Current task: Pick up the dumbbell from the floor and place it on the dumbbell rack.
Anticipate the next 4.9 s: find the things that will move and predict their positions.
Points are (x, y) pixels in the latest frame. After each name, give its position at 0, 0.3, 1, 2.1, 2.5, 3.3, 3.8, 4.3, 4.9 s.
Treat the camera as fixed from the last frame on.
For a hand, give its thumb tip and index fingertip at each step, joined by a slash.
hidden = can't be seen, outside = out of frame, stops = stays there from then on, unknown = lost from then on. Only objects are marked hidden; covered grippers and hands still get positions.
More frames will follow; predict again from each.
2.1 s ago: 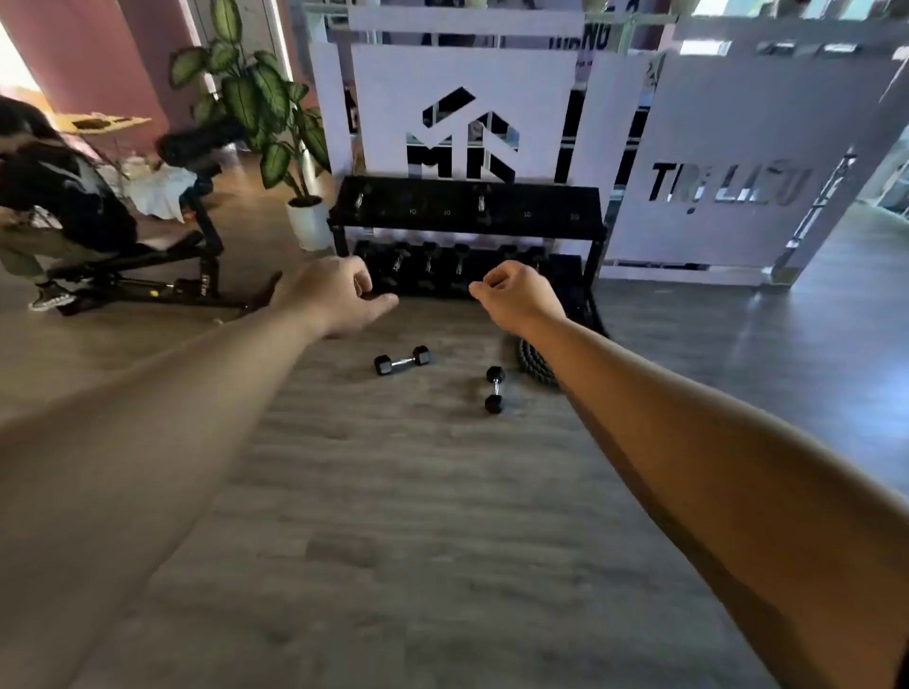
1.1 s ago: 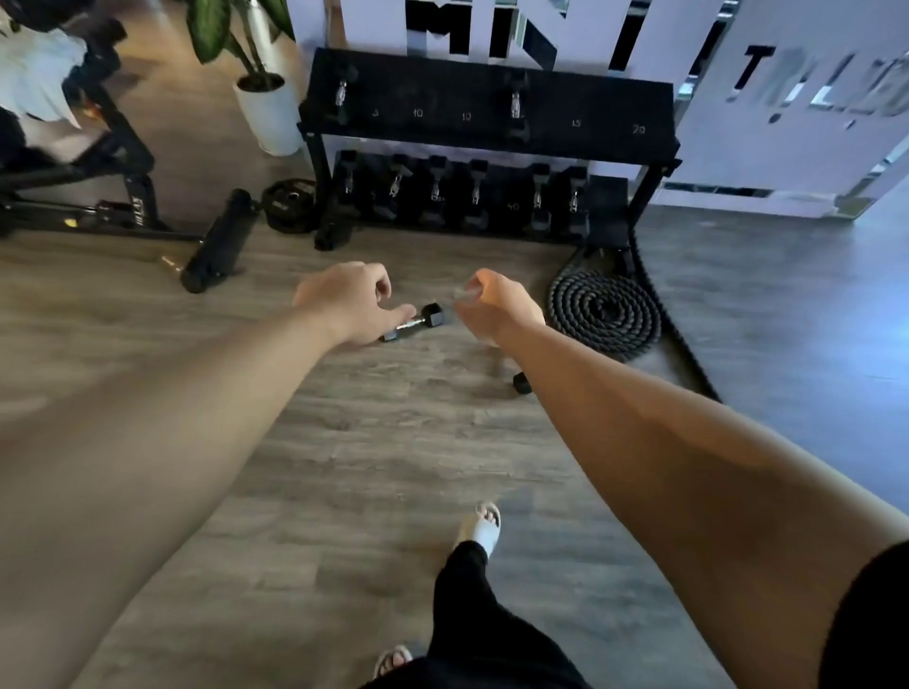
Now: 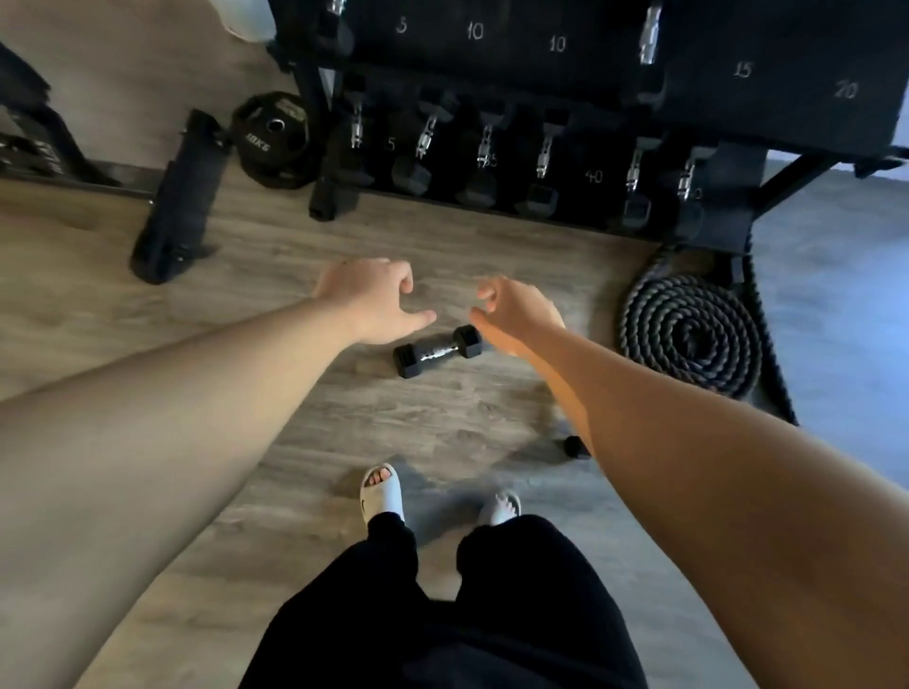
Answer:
black hex dumbbell marked 15: (439, 351) (439, 351) (439, 351) (443, 358) (456, 333) (491, 194) (500, 97) outside outside
left hand: (442, 316)/(409, 294) (432, 286)/(409, 268) (432, 336)/(421, 328) (418, 371)/(417, 350) (422, 338)/(434, 311) (427, 161)/(468, 135) (430, 22)/outside outside outside
right hand: (473, 311)/(474, 295) (461, 283)/(461, 269) (434, 327)/(433, 321) (444, 356)/(437, 357) (452, 332)/(449, 329) (477, 191)/(479, 180) (482, 78)/(488, 66) outside outside

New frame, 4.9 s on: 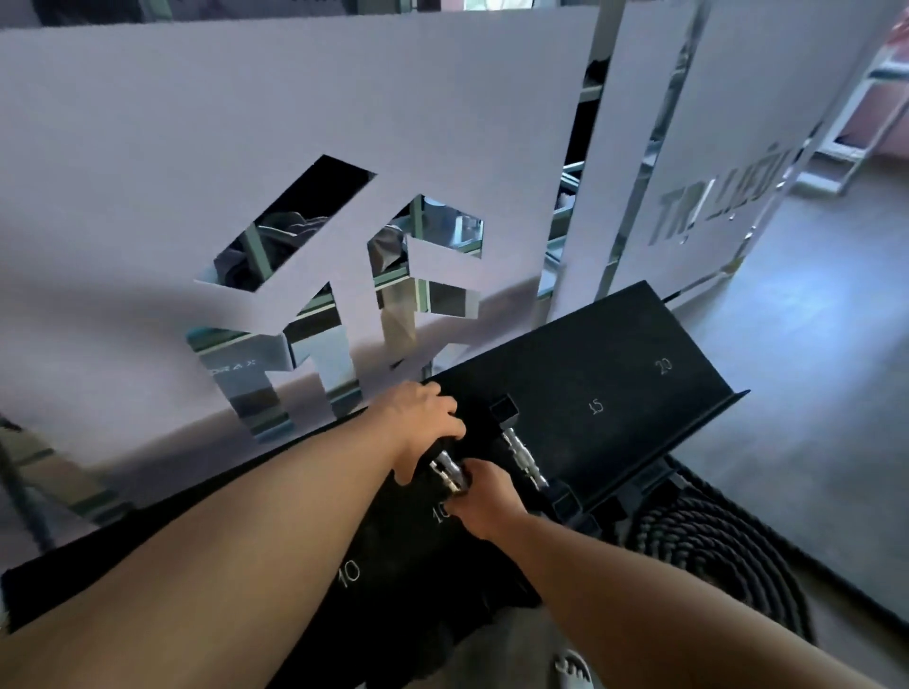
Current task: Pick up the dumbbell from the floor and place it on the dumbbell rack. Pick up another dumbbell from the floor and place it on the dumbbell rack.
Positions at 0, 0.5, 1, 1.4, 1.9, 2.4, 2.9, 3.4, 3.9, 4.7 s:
black hex dumbbell marked 15: (463, 487) (572, 411) (596, 401) (589, 419) (588, 429) (598, 430) stops
left hand: (403, 477)/(457, 432) (547, 374)/(583, 354) (582, 355)/(612, 335) (584, 362)/(602, 352) (580, 369)/(601, 354) (590, 359)/(586, 343) (595, 339)/(582, 317) (657, 452)/(632, 396) outside outside
right hand: (453, 503)/(456, 486) (575, 407)/(581, 396) (602, 390)/(604, 380) (595, 404)/(595, 395) (597, 411)/(597, 403) (601, 372)/(604, 369) (629, 336)/(630, 331) (709, 453)/(712, 443) outside outside

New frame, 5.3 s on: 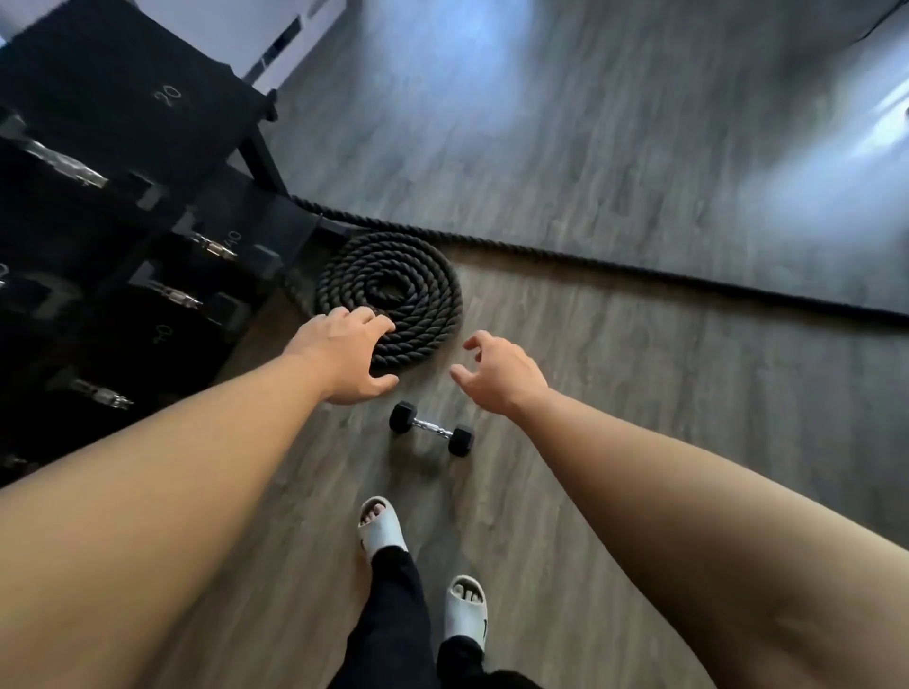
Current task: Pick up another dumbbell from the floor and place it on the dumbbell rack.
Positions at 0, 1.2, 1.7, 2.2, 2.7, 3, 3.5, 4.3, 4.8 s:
small black hex dumbbell: (432, 428) (432, 428) (430, 429) (433, 427) (395, 348) (337, 282) (14, 244) outside outside
left hand: (399, 372)/(389, 324) (411, 411)/(406, 391) (416, 426)/(414, 405) (407, 424)/(412, 402) (365, 346)/(373, 313) (291, 269)/(309, 229) outside outside outside
right hand: (449, 362)/(464, 346) (436, 411)/(441, 405) (426, 418)/(431, 411) (428, 427)/(430, 425) (389, 354)/(393, 350) (327, 287)/(332, 284) (20, 267)/(28, 262) outside outside

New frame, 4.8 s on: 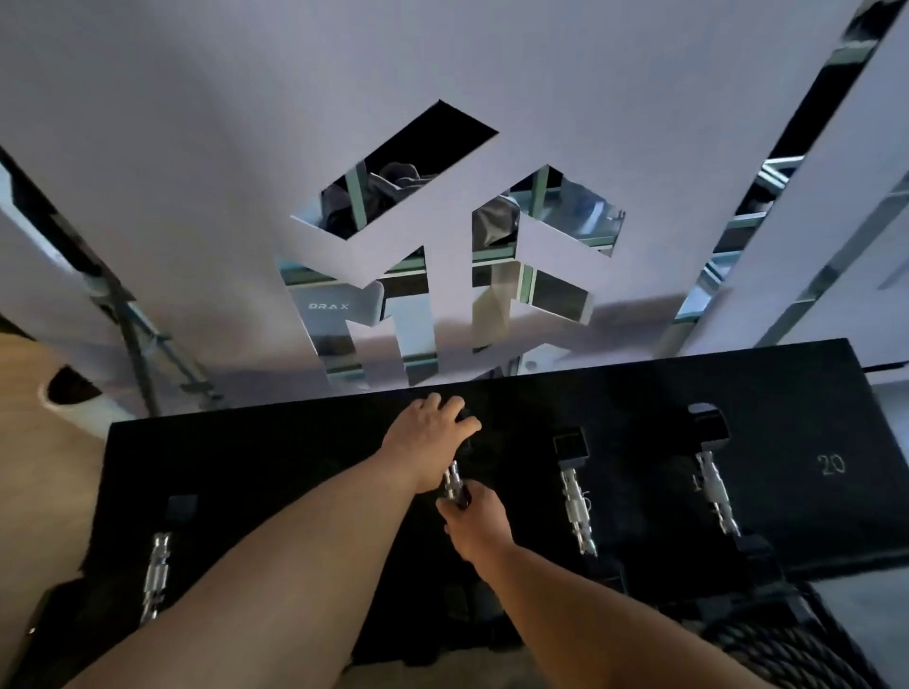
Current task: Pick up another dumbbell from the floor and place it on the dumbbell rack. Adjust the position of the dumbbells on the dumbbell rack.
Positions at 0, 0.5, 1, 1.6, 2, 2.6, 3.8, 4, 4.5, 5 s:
small black hex dumbbell: (459, 499) (463, 500) (464, 531) stops
left hand: (430, 451)/(475, 413) (439, 452)/(481, 422) (439, 456)/(470, 416) (362, 301)/(351, 259) (43, 298)/(27, 210) outside outside outside outside (70, 529)/(110, 476)
right hand: (441, 499)/(447, 501) (448, 499)/(452, 497) (469, 488)/(477, 482) (375, 300)/(379, 291) (224, 276)/(242, 254) outside outside (10, 516)/(33, 494) (26, 522)/(54, 503) (93, 565)/(124, 552)

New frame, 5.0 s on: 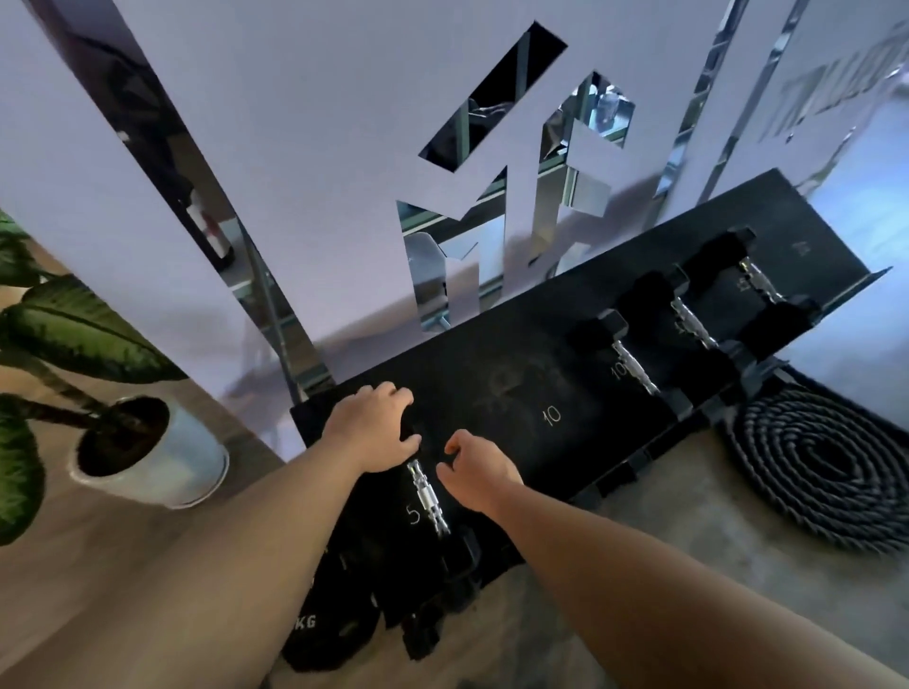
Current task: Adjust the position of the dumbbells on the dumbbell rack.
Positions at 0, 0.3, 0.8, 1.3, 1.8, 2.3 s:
small black hex dumbbell: (428, 497) (428, 497) (425, 489) (429, 490) (500, 428) (554, 405)
left hand: (423, 432)/(412, 394) (428, 460)/(418, 413) (420, 457)/(419, 415) (423, 453)/(425, 411) (495, 395)/(495, 352) (546, 373)/(545, 341)
right hand: (440, 461)/(446, 450) (428, 479)/(452, 465) (415, 502)/(431, 479) (429, 505)/(435, 493) (506, 445)/(510, 432) (562, 418)/(561, 409)

